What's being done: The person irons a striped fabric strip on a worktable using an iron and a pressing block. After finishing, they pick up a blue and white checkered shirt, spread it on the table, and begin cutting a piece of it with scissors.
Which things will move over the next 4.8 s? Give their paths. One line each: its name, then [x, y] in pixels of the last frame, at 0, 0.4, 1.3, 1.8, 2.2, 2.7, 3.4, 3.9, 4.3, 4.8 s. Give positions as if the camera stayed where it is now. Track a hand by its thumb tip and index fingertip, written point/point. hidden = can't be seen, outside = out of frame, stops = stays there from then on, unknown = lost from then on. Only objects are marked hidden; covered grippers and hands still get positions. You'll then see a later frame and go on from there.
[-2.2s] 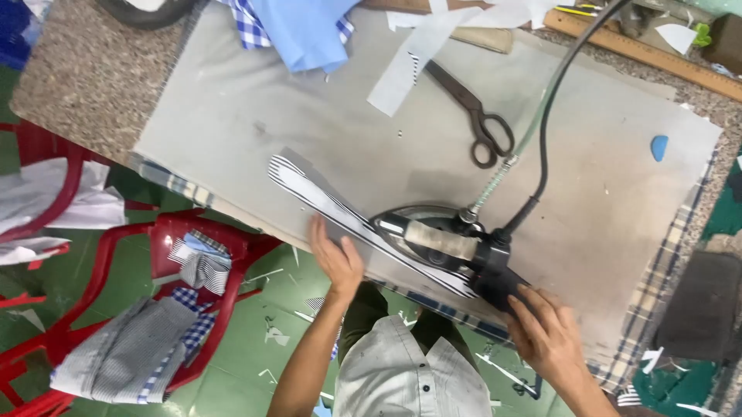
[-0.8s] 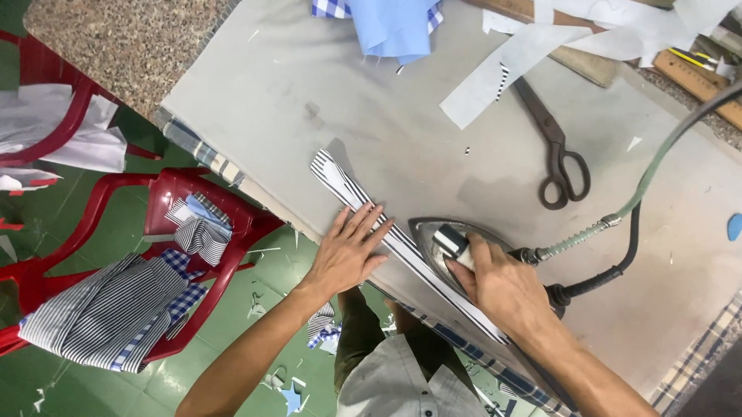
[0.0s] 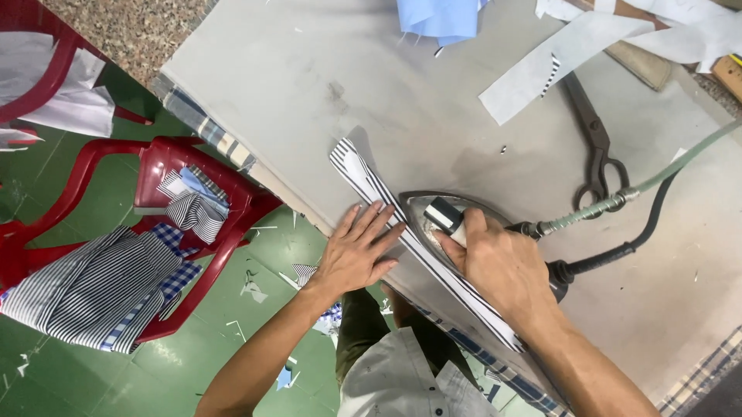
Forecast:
steam iron: [475, 240] [472, 241] [470, 229] [458, 225] [456, 211] [449, 211] [449, 209] [444, 195] stops
left hand: [400, 263]/[408, 226] [373, 230]/[364, 199] [386, 231]/[382, 201] [376, 206]/[376, 185] [375, 209]/[374, 191] [352, 196]/[344, 195] [363, 174]/[370, 162] [368, 201]/[366, 173] [349, 174]/[353, 163] [349, 152]/[345, 157]
right hand: [444, 240]/[472, 226] [442, 243]/[469, 226] [436, 226]/[465, 202] [426, 225]/[453, 210] [414, 214]/[452, 199] [417, 212]/[444, 201] [420, 206]/[444, 198] [410, 191]/[438, 183] stops

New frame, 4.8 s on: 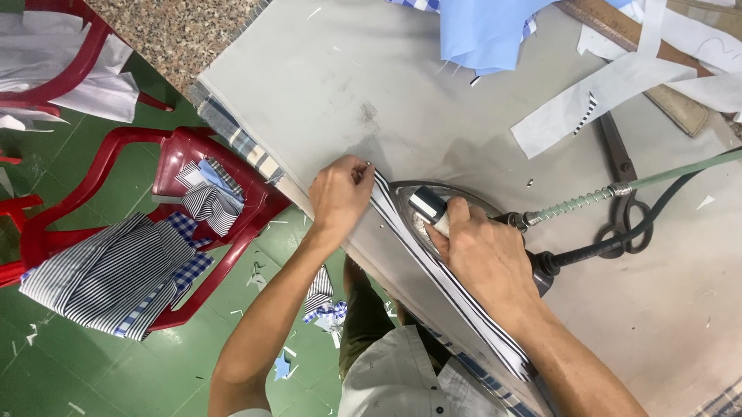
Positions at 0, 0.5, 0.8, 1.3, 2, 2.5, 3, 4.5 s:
steam iron: [461, 227] [453, 204] [447, 196] [437, 187] [427, 184] [428, 188] [431, 195] [436, 185]
striped fabric strip: [441, 270] [439, 270] [440, 269] [441, 269] [413, 257] stops
black rectangular pressing block: [550, 396] [550, 396] [550, 396] [550, 396] [550, 396] [456, 347] [346, 290] [345, 88]
left hand: [373, 173]/[368, 177] [366, 173]/[360, 176] [367, 171]/[361, 177] [363, 174]/[354, 176] [500, 327]/[502, 336] [547, 375]/[548, 384] [324, 328]/[326, 286] [342, 123]/[356, 79]
right hand: [432, 227]/[458, 216] [416, 208]/[450, 196] [409, 201]/[446, 190] [408, 190]/[439, 172] [375, 191]/[417, 175] [381, 180]/[416, 167] [383, 185]/[420, 176] [378, 186]/[410, 175]

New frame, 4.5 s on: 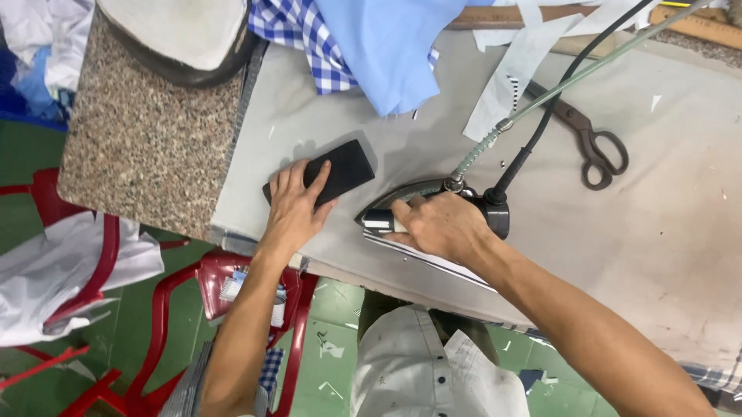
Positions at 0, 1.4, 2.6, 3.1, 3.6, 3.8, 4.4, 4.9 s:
steam iron: [431, 214] [539, 260] [505, 257] [518, 260] [627, 289] [635, 290] [702, 295] [669, 293]
striped fabric strip: [441, 263] [441, 263] [441, 263] [441, 263] [441, 263] [441, 263] [441, 263] [468, 271]
black rectangular pressing block: [325, 174] [375, 217] [340, 206] [373, 219] [457, 248] [458, 251] [453, 195] [453, 195]
left hand: [335, 199]/[330, 164] [374, 243]/[394, 205] [348, 232]/[356, 192] [381, 246]/[390, 204] [461, 273]/[476, 234] [464, 276]/[477, 235] [536, 328]/[537, 310] [565, 339]/[550, 305]
right hand: [389, 239]/[409, 216] [497, 277]/[504, 249] [471, 275]/[482, 245] [475, 275]/[484, 250] [584, 313]/[586, 281] [590, 307]/[591, 281] [666, 290]/[681, 265] [628, 294]/[631, 264]

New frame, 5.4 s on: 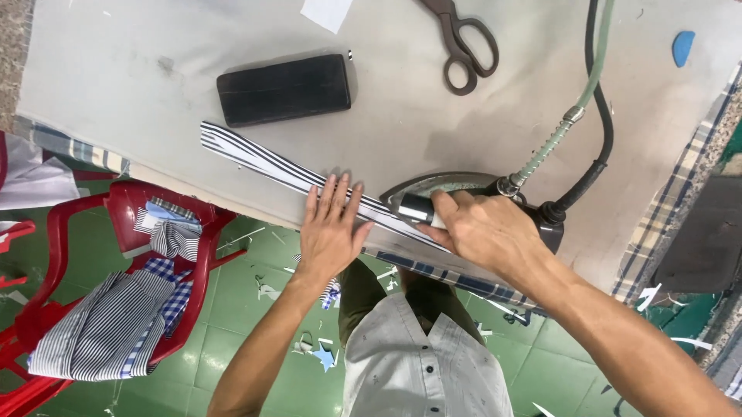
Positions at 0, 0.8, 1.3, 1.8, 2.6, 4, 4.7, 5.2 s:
steam iron: [468, 213] [472, 224] [485, 260] [605, 304] [593, 212] stops
striped fabric strip: [325, 191] [339, 199] [339, 199] [339, 199] [339, 199] [345, 199] [340, 198] [345, 216]
black rectangular pressing block: [284, 89] [314, 173] [380, 197] [450, 230] [449, 230] [471, 275] [460, 149] [467, 158]
left hand: [377, 222]/[363, 186] [322, 200]/[332, 164] [377, 228]/[402, 196] [443, 263]/[474, 237] [448, 270]/[473, 238] [389, 235]/[384, 197] [387, 236]/[379, 196] [438, 285]/[452, 262]
right hand: [426, 231]/[436, 200] [431, 241]/[444, 219] [449, 288]/[458, 266] [587, 308]/[612, 277] [588, 256]/[603, 225] [468, 313]/[472, 279] [463, 193]/[470, 174] [515, 280]/[517, 272]

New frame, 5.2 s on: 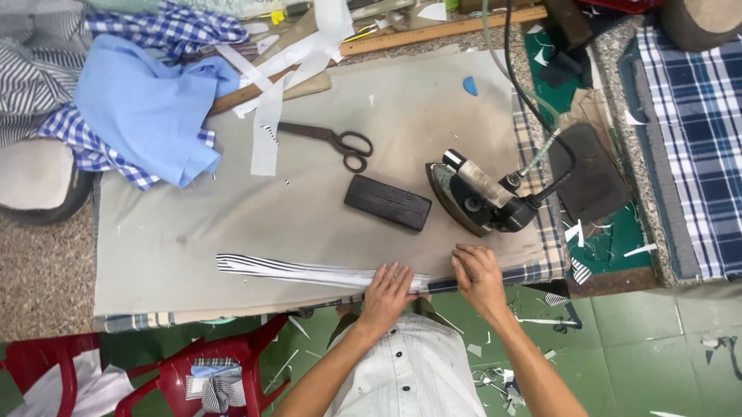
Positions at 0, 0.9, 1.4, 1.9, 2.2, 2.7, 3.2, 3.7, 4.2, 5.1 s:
steam iron: [478, 195] [478, 195] [478, 195] [478, 195] [478, 192] [484, 206] [491, 209] stops
striped fabric strip: [325, 275] [381, 276] [381, 278] [287, 251] [88, 254] [295, 250] [290, 250] stops
left hand: [418, 296]/[415, 272] [404, 270]/[406, 271] [405, 272]/[409, 269] [250, 254]/[249, 243] [108, 255]/[87, 265] [392, 269]/[381, 261] [389, 268]/[388, 259] [385, 261]/[389, 249] [385, 265]/[390, 252] [389, 268]/[390, 254]
right hand: [454, 259]/[453, 253] [411, 270]/[412, 242] [411, 271]/[412, 238] [431, 238]/[434, 215] [467, 190]/[478, 162] [469, 203]/[481, 179] [397, 260]/[398, 250] [397, 255]/[399, 247] [402, 252]/[400, 246] [404, 267]/[400, 261]

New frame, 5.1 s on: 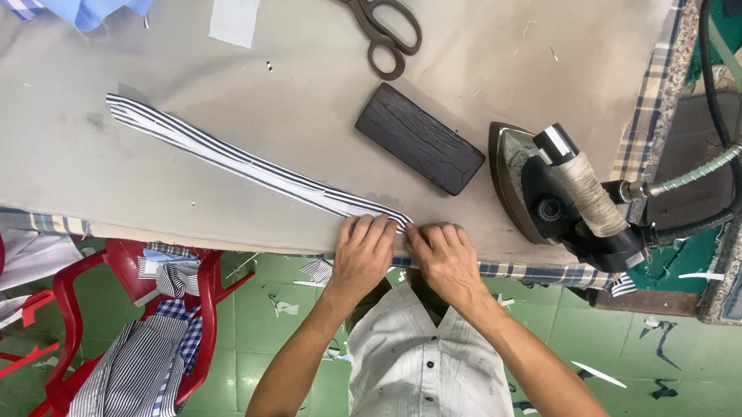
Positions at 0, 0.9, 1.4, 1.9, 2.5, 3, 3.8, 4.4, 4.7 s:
steam iron: [563, 198] [553, 217] [498, 217] [414, 176] [404, 195] [409, 196] [422, 211] [443, 227] [446, 234]
striped fabric strip: [257, 170] [254, 176] [246, 179] [237, 174] [255, 189] [258, 195] [259, 185] [275, 188] [275, 188]
black rectangular pressing block: [420, 138] [420, 138] [420, 138] [420, 138] [420, 138] [420, 138] [420, 138] [348, 89] [311, 94]
left hand: [393, 238]/[398, 221] [408, 248]/[410, 222] [405, 248]/[404, 225] [399, 252]/[401, 222] [407, 252]/[407, 229] [404, 257]/[407, 228] [360, 221]/[354, 202] [369, 122]/[360, 52] [324, 130]/[349, 89]
right hand: [413, 242]/[409, 231] [524, 210]/[556, 196] [477, 226]/[481, 193] [392, 196]/[385, 172] [462, 203]/[428, 184] [379, 215]/[388, 177] [387, 220]/[414, 197] [393, 222]/[423, 214] [388, 228]/[423, 214]

